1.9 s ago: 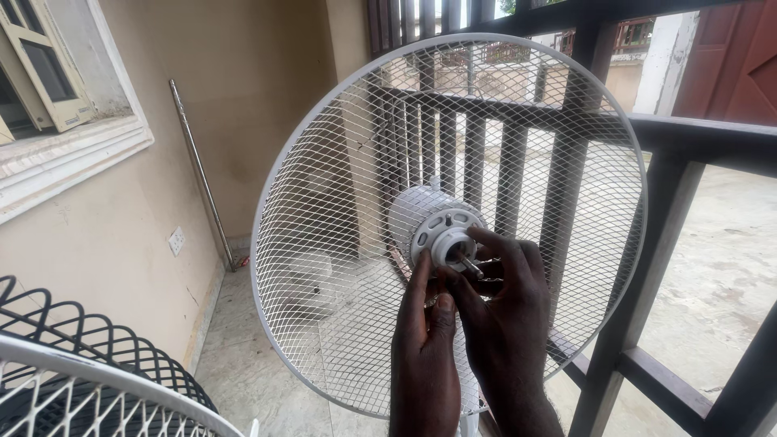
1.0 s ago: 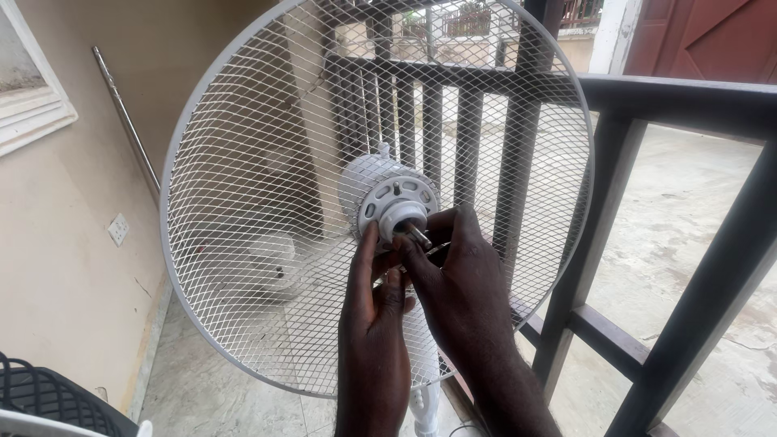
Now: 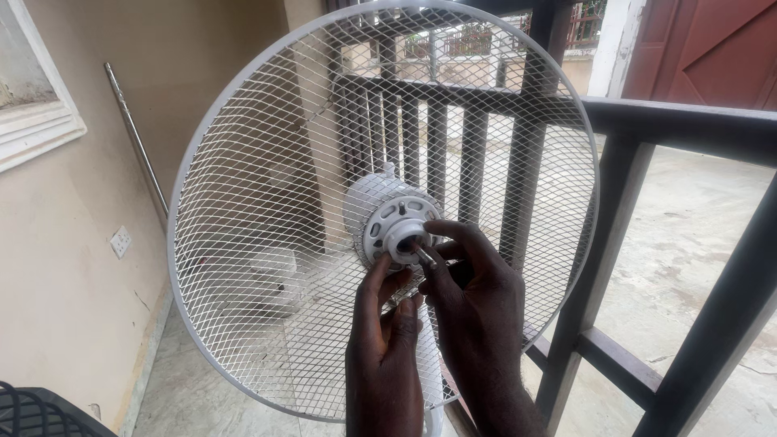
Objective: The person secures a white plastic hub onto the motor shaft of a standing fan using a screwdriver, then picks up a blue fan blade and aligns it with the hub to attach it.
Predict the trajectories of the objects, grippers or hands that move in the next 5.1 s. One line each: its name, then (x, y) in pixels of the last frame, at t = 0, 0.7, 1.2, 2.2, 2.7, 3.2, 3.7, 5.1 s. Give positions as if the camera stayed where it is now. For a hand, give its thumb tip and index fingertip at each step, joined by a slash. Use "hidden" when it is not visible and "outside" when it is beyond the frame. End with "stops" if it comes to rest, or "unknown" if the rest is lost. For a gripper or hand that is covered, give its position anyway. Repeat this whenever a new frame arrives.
left hand: (402, 297)/(389, 252) (407, 287)/(394, 242) (411, 296)/(384, 244) (420, 300)/(396, 249) (418, 296)/(387, 234) (415, 299)/(372, 236) (409, 303)/(365, 236) (409, 300)/(363, 243)
right hand: (423, 251)/(423, 233) (431, 230)/(432, 219) (427, 237)/(430, 226) (438, 231)/(442, 223) (430, 242)/(433, 243) (451, 260)/(440, 234) (450, 264)/(438, 253) (425, 264)/(431, 211)

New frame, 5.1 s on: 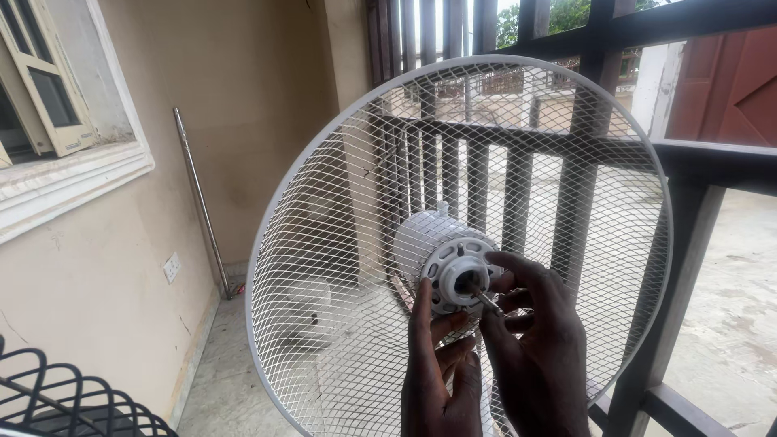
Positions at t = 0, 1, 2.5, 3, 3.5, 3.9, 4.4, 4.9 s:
white plastic hub nut: (464, 280) (463, 284) (463, 270) (467, 281) (473, 285) (483, 285) (490, 288) (497, 290)
left hand: (466, 347)/(422, 285) (471, 355)/(421, 282) (460, 353)/(420, 279) (464, 360)/(426, 283) (458, 360)/(434, 283) (466, 371)/(434, 287) stops
right hand: (485, 312)/(493, 260) (476, 313)/(481, 267) (469, 291)/(491, 285) (465, 300)/(495, 286) (470, 307)/(495, 285) (478, 311)/(492, 273) (483, 312)/(499, 274) (489, 314)/(505, 278)

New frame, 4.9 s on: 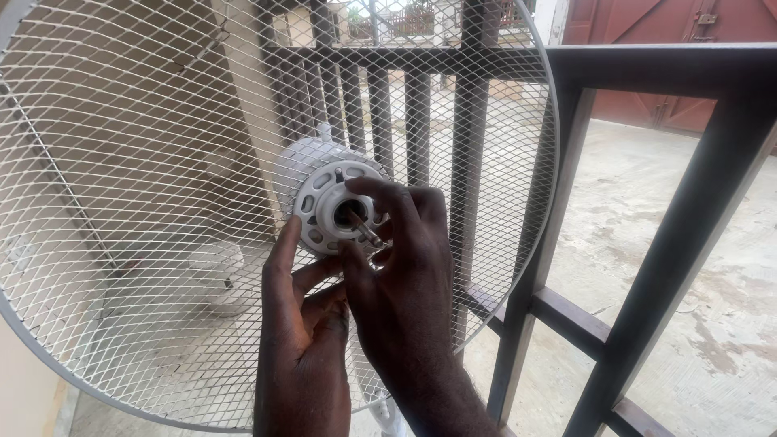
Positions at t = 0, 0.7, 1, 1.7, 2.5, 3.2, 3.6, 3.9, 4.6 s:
white plastic hub nut: (345, 211) (347, 212) (343, 216) (360, 216) (348, 219) (345, 222) (361, 216) (359, 213) (350, 216)
left hand: (334, 304)/(290, 225) (326, 309)/(292, 228) (326, 307)/(287, 228) (332, 305)/(305, 229) (323, 299)/(302, 230) (326, 304)/(307, 236) (335, 301)/(326, 226) (334, 304)/(323, 228) (334, 306)/(329, 232)
right hand: (338, 239)/(354, 196) (333, 241)/(367, 207) (327, 244)/(366, 208) (334, 223)/(377, 224) (332, 229)/(369, 201) (327, 231)/(353, 204) (349, 217)/(388, 197) (344, 214)/(385, 199) (341, 222)/(379, 197)

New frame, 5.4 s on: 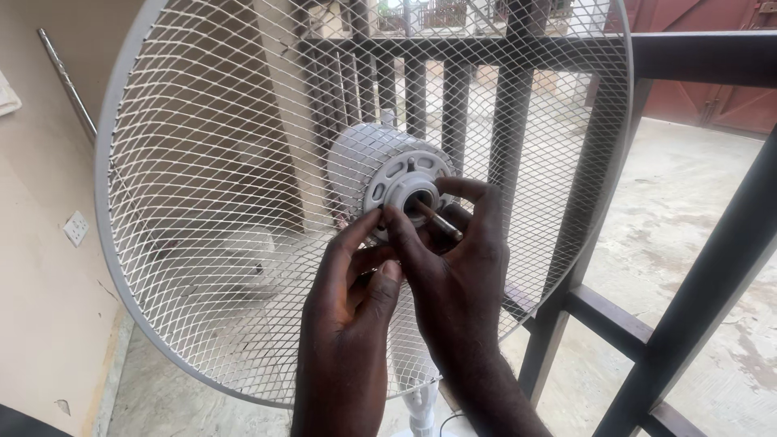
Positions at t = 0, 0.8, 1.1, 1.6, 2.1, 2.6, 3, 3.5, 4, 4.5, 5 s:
white plastic hub nut: (412, 200) (381, 200) stops
blue three-blade fan propeller: hidden outside outside outside outside outside outside outside outside outside (423, 416)
left hand: (388, 263)/(381, 216) (339, 394)/(347, 351) outside outside outside outside outside outside outside outside outside/(376, 385)
right hand: (393, 211)/(437, 187) (406, 353)/(428, 318) outside outside outside outside outside outside outside (486, 411)/(473, 409) (505, 284)/(489, 256)

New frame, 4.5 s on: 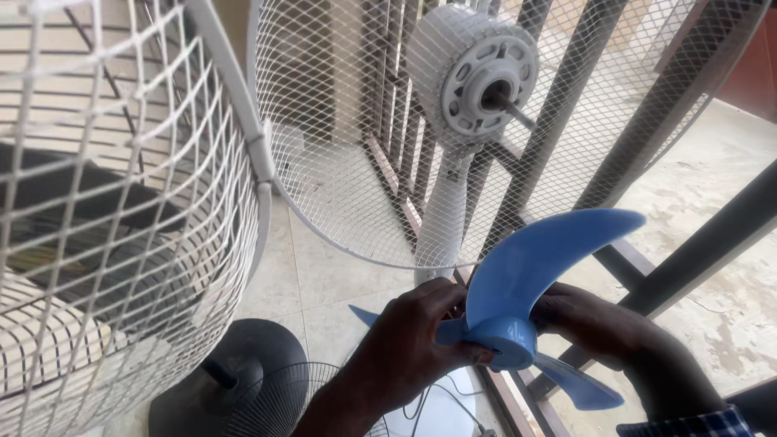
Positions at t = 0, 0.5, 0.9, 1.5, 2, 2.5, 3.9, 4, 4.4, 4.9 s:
blue three-blade fan propeller: (504, 340) (578, 209) (617, 110) (668, 52) (717, 3) (651, 73) (625, 145) (625, 149) (655, 143) (669, 145)
left hand: (494, 367)/(483, 318) (555, 242)/(511, 216) (564, 153)/(506, 156) (555, 116)/(527, 128) (513, 122)/(489, 83) (501, 124)/(481, 99) (592, 161)/(556, 134) (591, 162)/(554, 139) (578, 129)/(565, 142) (580, 110)/(563, 127)
right hand: (529, 292)/(510, 297) (622, 165)/(603, 152) (693, 121)/(711, 88) (561, 153)/(680, 22) (592, 93)/outside (558, 139)/(690, 51) (543, 186)/(628, 128) (545, 187)/(631, 132) (567, 184)/(676, 131) (592, 193)/(691, 141)

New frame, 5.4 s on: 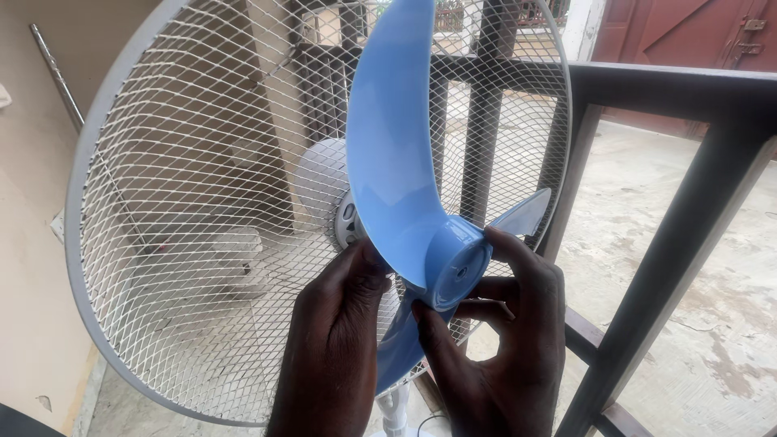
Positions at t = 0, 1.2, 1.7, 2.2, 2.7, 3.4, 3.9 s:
blue three-blade fan propeller: (452, 263) (457, 259) (440, 257) (431, 254) (435, 252) (432, 250) (456, 262)
left hand: (369, 243)/(411, 251) (373, 237)/(416, 241) (380, 251)/(415, 238) (380, 270)/(421, 260) (392, 302)/(399, 278) (390, 293)/(400, 286) (428, 286)/(434, 247)
right hand: (419, 303)/(495, 231) (425, 290)/(497, 236) (414, 288)/(478, 232) (410, 291)/(464, 227) (419, 289)/(469, 228) (409, 295)/(466, 221) (425, 286)/(482, 220)

